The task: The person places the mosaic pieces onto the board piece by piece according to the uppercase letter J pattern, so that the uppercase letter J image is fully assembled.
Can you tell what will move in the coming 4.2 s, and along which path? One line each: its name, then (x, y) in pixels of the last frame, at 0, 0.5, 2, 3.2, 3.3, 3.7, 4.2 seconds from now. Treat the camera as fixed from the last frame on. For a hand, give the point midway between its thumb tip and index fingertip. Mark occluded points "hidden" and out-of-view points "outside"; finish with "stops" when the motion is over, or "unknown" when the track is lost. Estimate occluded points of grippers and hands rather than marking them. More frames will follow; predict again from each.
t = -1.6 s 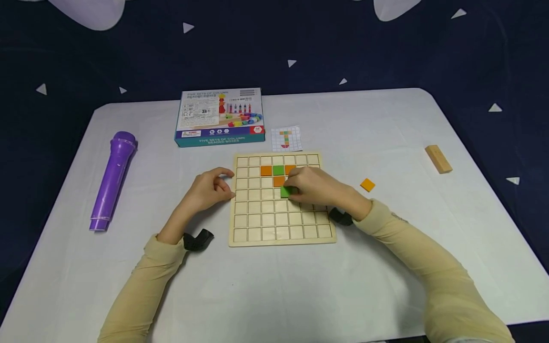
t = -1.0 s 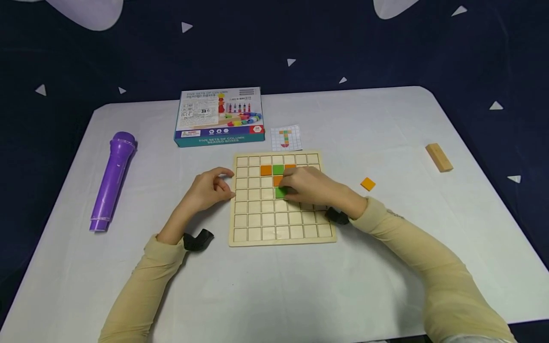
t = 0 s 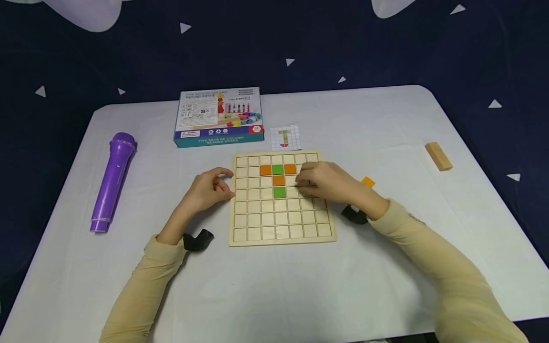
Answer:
right hand: (300, 188) (324, 184) (367, 183) (370, 187) (370, 187) (368, 186) (362, 185)

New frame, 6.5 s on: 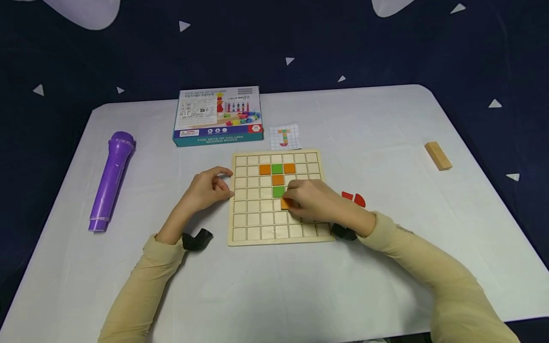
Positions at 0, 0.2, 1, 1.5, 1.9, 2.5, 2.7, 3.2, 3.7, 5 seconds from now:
red quarter-circle tile: (347, 195) (347, 195) (347, 195) (347, 195) (347, 195) (347, 195) (347, 195) (348, 197) (348, 197) (306, 207)
right hand: (290, 206) (287, 206) (279, 207) (299, 201) (327, 193) (346, 190) (347, 193) (348, 199) (348, 199) (307, 209)

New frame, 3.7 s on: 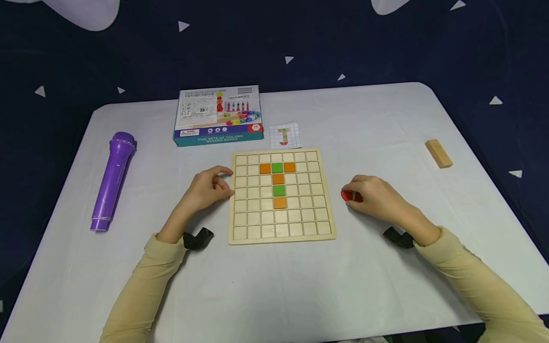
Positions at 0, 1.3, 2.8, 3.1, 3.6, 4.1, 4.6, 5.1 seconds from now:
red quarter-circle tile: (347, 195) (305, 205) (267, 216) stops
right hand: (349, 198) (307, 208) (269, 219) (270, 218) (273, 219) (297, 205) (320, 198) (345, 196)

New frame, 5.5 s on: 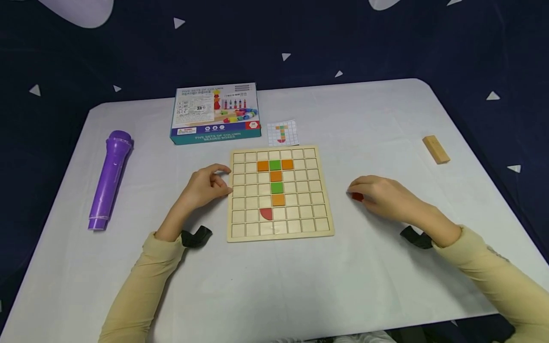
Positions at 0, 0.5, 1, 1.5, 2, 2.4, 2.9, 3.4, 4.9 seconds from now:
red quarter-circle tile: (358, 196) (360, 197) (360, 197) (352, 198) (334, 201) (318, 204) (293, 210) (280, 213) (277, 215)
right hand: (357, 195) (358, 198) (361, 200) (353, 200) (335, 205) (318, 207) (294, 212) (284, 216) unknown

